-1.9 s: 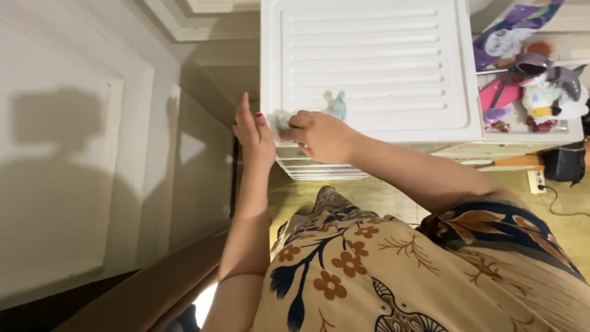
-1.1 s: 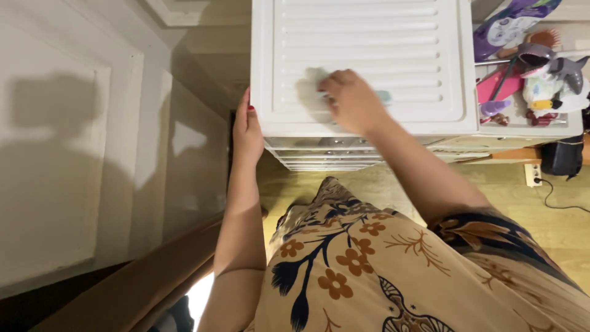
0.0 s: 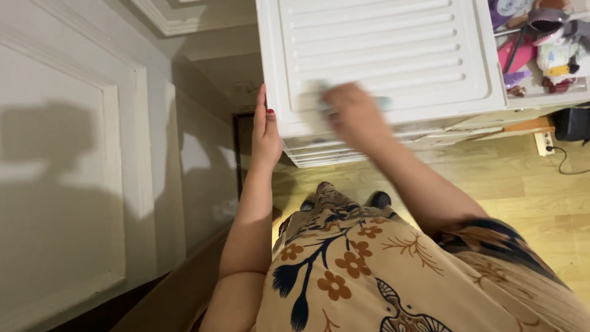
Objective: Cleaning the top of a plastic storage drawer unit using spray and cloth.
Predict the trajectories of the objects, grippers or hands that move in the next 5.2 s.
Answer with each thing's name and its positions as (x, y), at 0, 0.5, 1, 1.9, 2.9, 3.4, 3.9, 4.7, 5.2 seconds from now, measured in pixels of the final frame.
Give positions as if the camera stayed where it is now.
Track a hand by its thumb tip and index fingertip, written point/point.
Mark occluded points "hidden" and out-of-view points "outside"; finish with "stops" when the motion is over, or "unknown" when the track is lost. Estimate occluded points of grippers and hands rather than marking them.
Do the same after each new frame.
light blue cloth: (336, 103) (385, 89) (346, 105) (372, 132) (292, 144) (262, 141) (263, 146) (331, 140) (293, 161)
small purple spray bottle: (516, 79) (516, 79) (516, 79) (527, 88) (524, 59) (357, 88) (404, 31) (463, 85) (318, 49)
left hand: (271, 109)/(266, 86) (276, 109)/(271, 81) (322, 84)/(337, 85) (358, 135)/(339, 111) (274, 153)/(262, 128) (238, 147)/(232, 120) (239, 146)/(237, 121) (312, 142)/(301, 118) (274, 168)/(264, 148)
right hand: (330, 111)/(325, 99) (397, 69)/(386, 41) (357, 110)/(346, 98) (510, 85)/(500, 71) (483, 74)/(497, 41) (349, 92)/(334, 65) (402, 34)/(411, 15) (430, 97)/(423, 71) (303, 58)/(283, 33)

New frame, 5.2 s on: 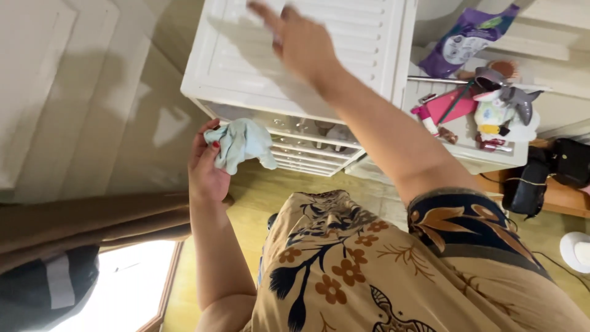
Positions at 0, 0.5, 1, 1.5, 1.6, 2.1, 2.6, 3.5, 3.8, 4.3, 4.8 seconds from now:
light blue cloth: (241, 144) (229, 138) (273, 135) (271, 141) (268, 145) (278, 152) (269, 167) (297, 190) (344, 204) (411, 199) (394, 118)
small purple spray bottle: (277, 33) (346, 57) (423, 83) (452, 64) (453, 58) (458, 51) (417, 124) (406, 132) stops
left hand: (218, 144)/(216, 122) (208, 135)/(208, 114) (257, 129)/(260, 109) (252, 136)/(254, 114) (249, 139)/(251, 118) (261, 145)/(264, 124) (252, 161)/(256, 140) (288, 180)/(295, 169) (340, 194)/(345, 185) (403, 187)/(398, 178) (385, 110)/(378, 96)

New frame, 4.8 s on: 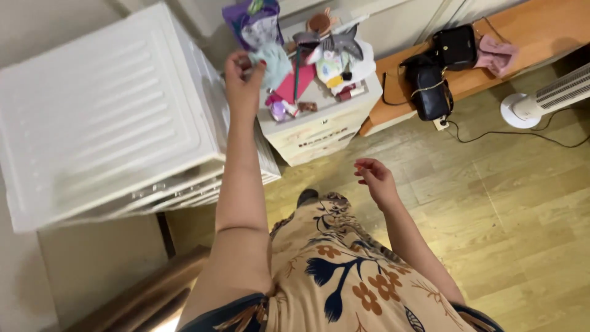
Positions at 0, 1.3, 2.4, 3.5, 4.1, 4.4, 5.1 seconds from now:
left hand: (259, 62)/(245, 51) (430, 197)/(436, 185) (579, 199)/(583, 185) outside outside outside outside
right hand: (362, 168)/(358, 160) (432, 217)/(435, 213) (566, 325)/(571, 331) outside outside outside outside

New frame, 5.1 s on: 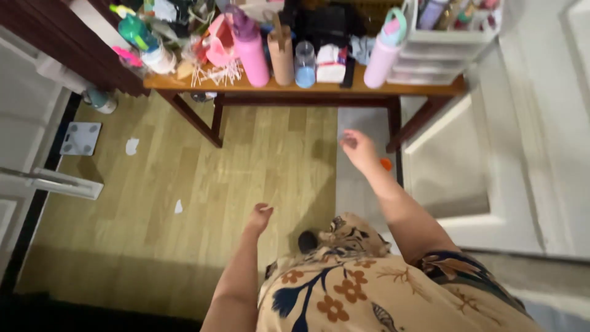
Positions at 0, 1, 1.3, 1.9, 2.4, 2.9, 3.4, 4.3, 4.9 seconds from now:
white tissue: (329, 54) (308, 156) (326, 151) (305, 151) (204, 218) outside outside outside outside
left hand: (275, 209)/(268, 205) (301, 199)/(295, 184) (318, 183)/(301, 165) (272, 171)/(277, 163) (189, 241)/(175, 229) outside outside outside outside
right hand: (343, 144)/(344, 133) (322, 152)/(323, 148) (346, 148)/(347, 143) (323, 166)/(328, 156) (200, 216)/(175, 187) outside outside outside outside

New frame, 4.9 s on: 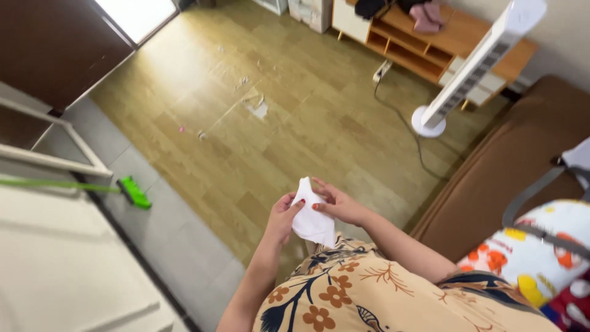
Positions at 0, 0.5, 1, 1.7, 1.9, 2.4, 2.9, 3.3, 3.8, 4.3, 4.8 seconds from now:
white tissue: (312, 216) (288, 124) (245, 38) outside outside outside outside outside outside outside outside
left hand: (301, 201)/(303, 194) (277, 112)/(280, 105) (237, 29)/(242, 26) outside outside outside outside outside outside outside outside
right hand: (314, 206)/(313, 177) (281, 106)/(279, 90) (243, 22)/(245, 14) outside outside outside outside outside outside outside outside

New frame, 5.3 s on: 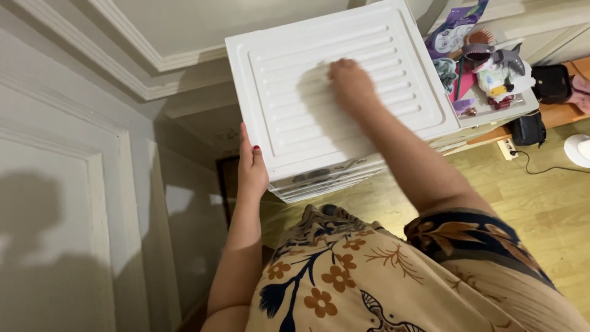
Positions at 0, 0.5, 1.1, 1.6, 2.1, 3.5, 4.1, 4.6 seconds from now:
white tissue: (330, 70) (407, 49) (251, 79) (369, 51) hidden (390, 22) (253, 47) (250, 122)
left hand: (257, 147)/(243, 123) (262, 144)/(250, 121) (251, 152)/(237, 128) (260, 150)/(248, 126) (272, 145)/(261, 121) (252, 151)/(241, 127) (256, 152)/(243, 129) (239, 140)/(237, 122)
right hand: (338, 80)/(334, 76) (416, 54)/(413, 50) (263, 86)/(257, 83) (375, 57)/(369, 54) (419, 40)/(423, 27) (399, 29)/(393, 25) (261, 52)/(255, 52) (256, 123)/(251, 119)

